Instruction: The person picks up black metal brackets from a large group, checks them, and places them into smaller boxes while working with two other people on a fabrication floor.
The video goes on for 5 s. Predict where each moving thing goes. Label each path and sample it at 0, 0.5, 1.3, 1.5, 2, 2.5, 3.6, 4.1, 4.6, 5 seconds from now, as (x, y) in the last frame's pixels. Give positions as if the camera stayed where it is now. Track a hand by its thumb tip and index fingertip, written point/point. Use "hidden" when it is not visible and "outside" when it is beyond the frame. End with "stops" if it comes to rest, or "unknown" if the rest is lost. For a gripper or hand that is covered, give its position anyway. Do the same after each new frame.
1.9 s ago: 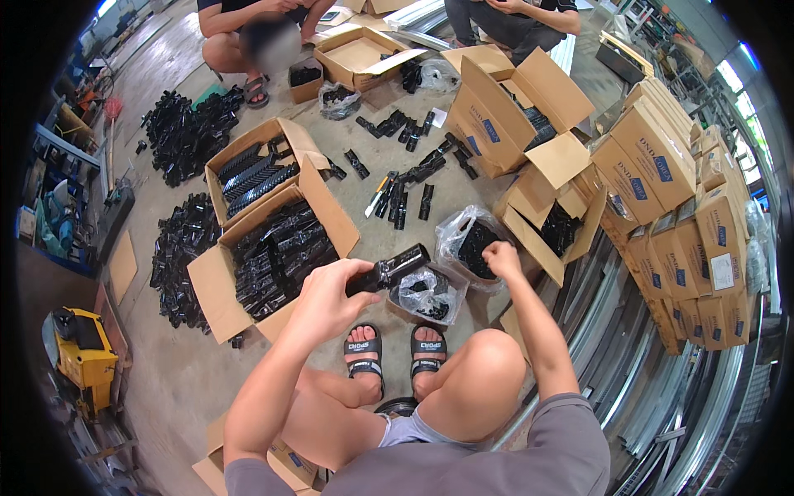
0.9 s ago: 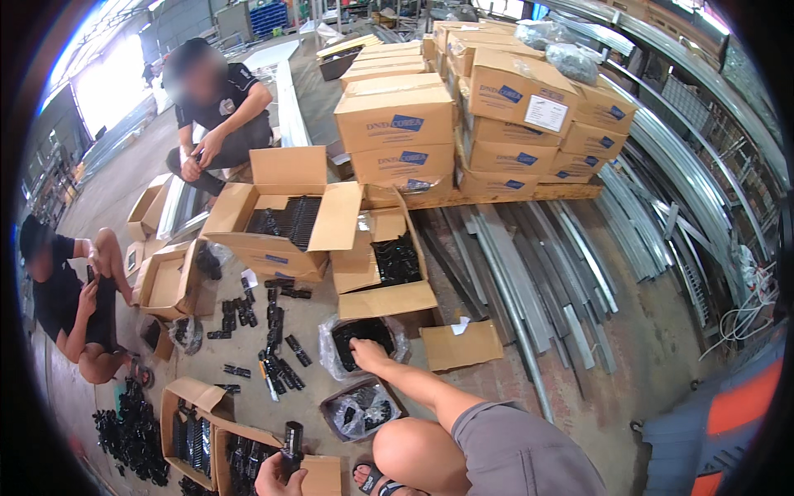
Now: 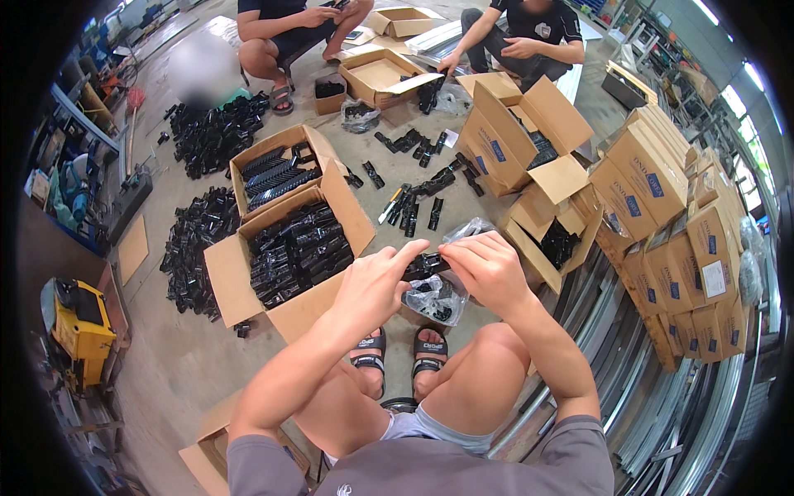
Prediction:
black metal pipe bracket: (424, 264) (433, 256) (424, 230) (401, 232) (375, 235) (383, 233) (412, 235) (408, 227) (414, 224) (418, 226)
left hand: (406, 286)/(423, 243) (404, 285)/(426, 242) (414, 270)/(405, 221) (398, 268)/(389, 222) (374, 262)/(359, 216) (375, 262)/(369, 216) (414, 273)/(399, 223) (410, 264)/(392, 213) (413, 268)/(398, 213) (415, 271)/(401, 215)
right hand: (450, 259)/(447, 251) (458, 245)/(458, 233) (435, 298)/(435, 298) (433, 310)/(432, 306) (419, 309)/(421, 308) (427, 313)/(426, 311) (451, 228)/(451, 218) (430, 225)/(434, 211) (436, 218)/(438, 219) (442, 222)/(443, 234)

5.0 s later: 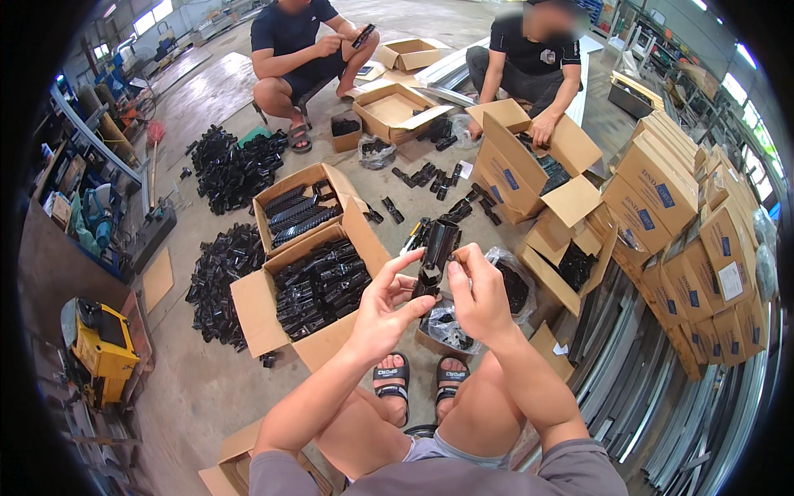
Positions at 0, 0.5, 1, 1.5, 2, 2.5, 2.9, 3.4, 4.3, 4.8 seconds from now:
black metal pipe bracket: (434, 260) (433, 263) (445, 265) (315, 248) (291, 275) (291, 275) (291, 275) (291, 275) hidden hidden
left hand: (432, 303)/(418, 251) (432, 305)/(418, 254) (439, 308)/(428, 255) (312, 274)/(303, 235) (270, 283)/(264, 265) (305, 279)/(292, 263) (305, 279)/(295, 268) (290, 294)/(282, 282) (311, 276)/(305, 270) (309, 261)/(301, 243)
right hand: (455, 257)/(457, 267) (452, 264)/(455, 264) (460, 262)/(460, 264) (474, 261)/(466, 281) (467, 278)/(464, 284) (452, 269)/(452, 278) (435, 250)/(442, 250) (430, 253)/(445, 250) (427, 255)/(441, 255) (432, 247)/(437, 248)

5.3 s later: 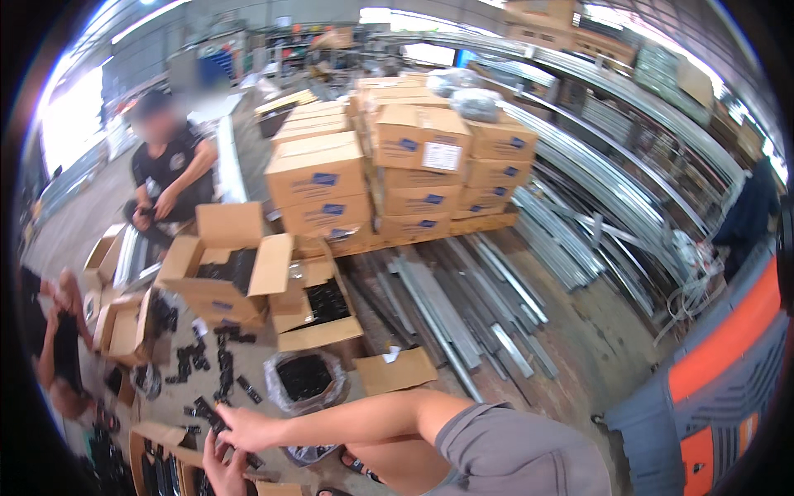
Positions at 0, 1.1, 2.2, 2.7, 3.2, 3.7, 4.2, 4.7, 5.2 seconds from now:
black metal pipe bracket: (223, 430) (233, 454) (228, 452) (230, 459) (235, 465) (234, 462) (240, 468) (245, 481) (238, 482)
left hand: (248, 449)/(224, 425) (254, 480)/(228, 457) (277, 466)/(259, 448) (275, 474)/(257, 456) (273, 483)/(254, 469) (267, 484)/(249, 475) (262, 487)/(252, 474) (269, 482)/(264, 478) (262, 488)/(254, 482)
right hand: (230, 430)/(224, 410) (224, 458)/(223, 444) (238, 444)/(232, 435) (246, 453)/(240, 445) (263, 369)/(262, 373) (321, 375)/(318, 374) (284, 387)/(276, 381) (264, 449)/(258, 445) (262, 418)/(260, 414)

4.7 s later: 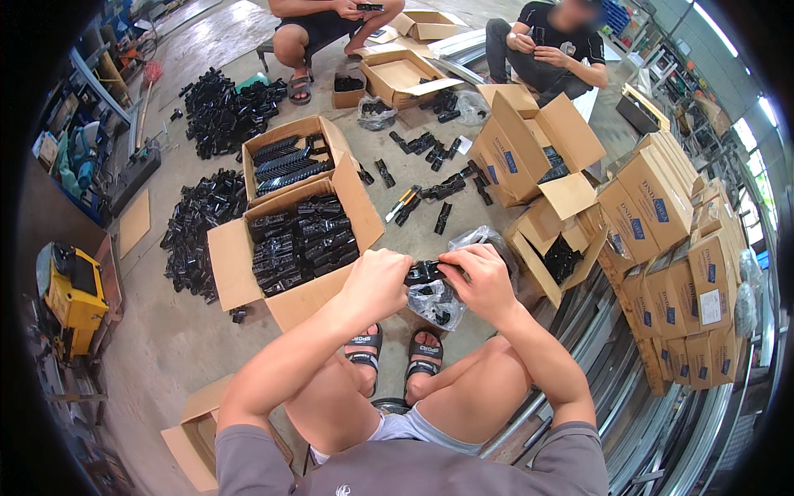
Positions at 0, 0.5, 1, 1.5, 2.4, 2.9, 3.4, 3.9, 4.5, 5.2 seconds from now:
black metal pipe bracket: (423, 272) (420, 262) (401, 254) (411, 246) (428, 227) (438, 224) stops
left hand: (401, 284)/(400, 276) (391, 280)/(392, 268) (384, 277)/(397, 232) (397, 284)/(412, 230) (423, 270)/(422, 209) (434, 268)/(426, 200) (433, 268)/(425, 201) (438, 270)/(429, 203) stops
right hand: (444, 268)/(447, 261) (468, 252)/(470, 247) (432, 308)/(428, 305) (427, 311)/(427, 313) (464, 231)/(462, 212) (464, 222)/(468, 205) (462, 224)/(464, 210) (464, 225)/(468, 213) (462, 222)/(467, 215) (465, 220)/(466, 220)

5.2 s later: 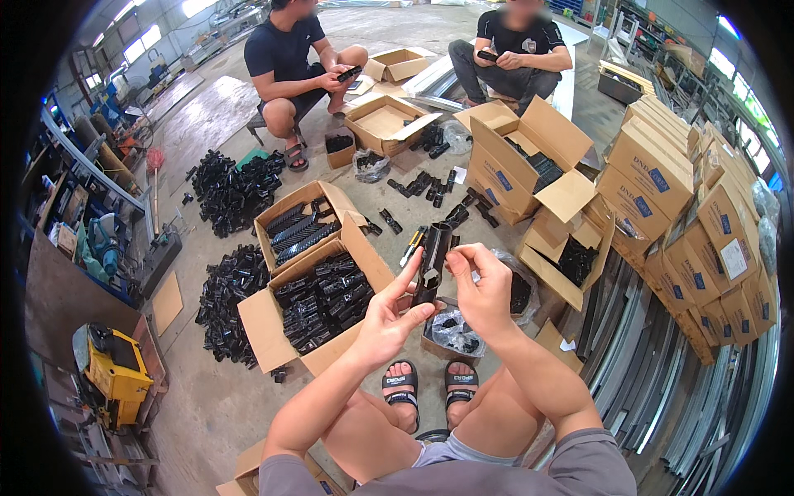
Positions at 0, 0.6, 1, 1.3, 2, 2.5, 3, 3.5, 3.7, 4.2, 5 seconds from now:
black metal pipe bracket: (431, 267) (429, 266) (433, 267) (437, 271) (400, 264) (429, 285) (429, 286) (436, 288) (438, 287) (433, 290) (407, 309)
left hand: (433, 309)/(418, 250) (432, 309)/(417, 251) (435, 311)/(420, 250) (432, 307)/(424, 252) (405, 274)/(402, 250) (423, 311)/(423, 274) (424, 315)/(426, 275) (432, 320)/(433, 290) (434, 318)/(438, 290) (434, 323)/(434, 286) (391, 326)/(396, 300)
right hand: (450, 256)/(453, 255) (453, 261)/(454, 263) (456, 260)/(455, 262) (465, 249)/(460, 251) (418, 311)/(420, 282) (437, 281)/(433, 263) (440, 285)/(436, 266) (442, 286)/(439, 267) (447, 283)/(443, 267) (442, 284)/(437, 271) (499, 295)/(499, 291)

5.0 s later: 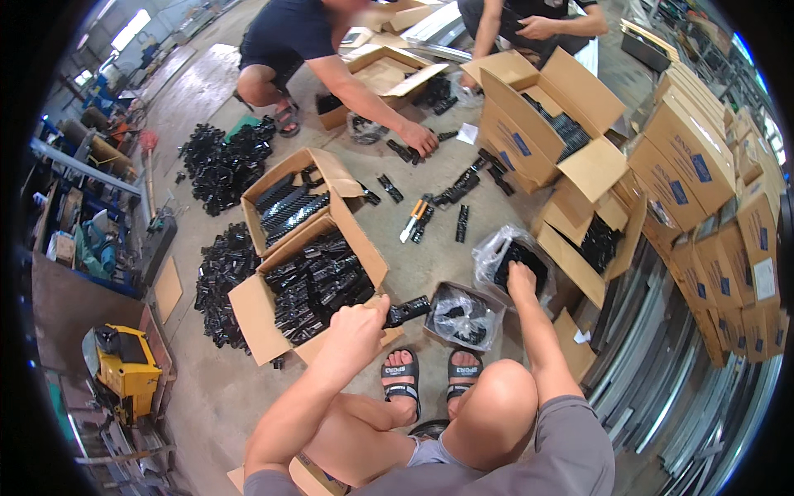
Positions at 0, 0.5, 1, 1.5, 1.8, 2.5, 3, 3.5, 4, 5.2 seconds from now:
black metal pipe bracket: (399, 312) (412, 311) (408, 325) (405, 314) (410, 300) (417, 305) (423, 300) (424, 302) (424, 303) (407, 288)
left hand: (381, 332)/(386, 302) (389, 328)/(395, 289) (388, 334)/(393, 297) (390, 335)/(392, 297) (398, 332)/(399, 290) (412, 340)/(413, 291) (412, 335)/(410, 288) (415, 337)/(413, 289) (417, 337)/(414, 290) (408, 321)/(396, 267)
right hand: (511, 274)/(512, 269) (452, 293)/(452, 285) (417, 318)/(419, 313) (433, 299)/(435, 287) (437, 287)/(436, 260) (444, 292)/(440, 263) (448, 285)/(445, 258) (452, 284)/(447, 259) (450, 288)/(448, 259) (485, 249)/(478, 251)

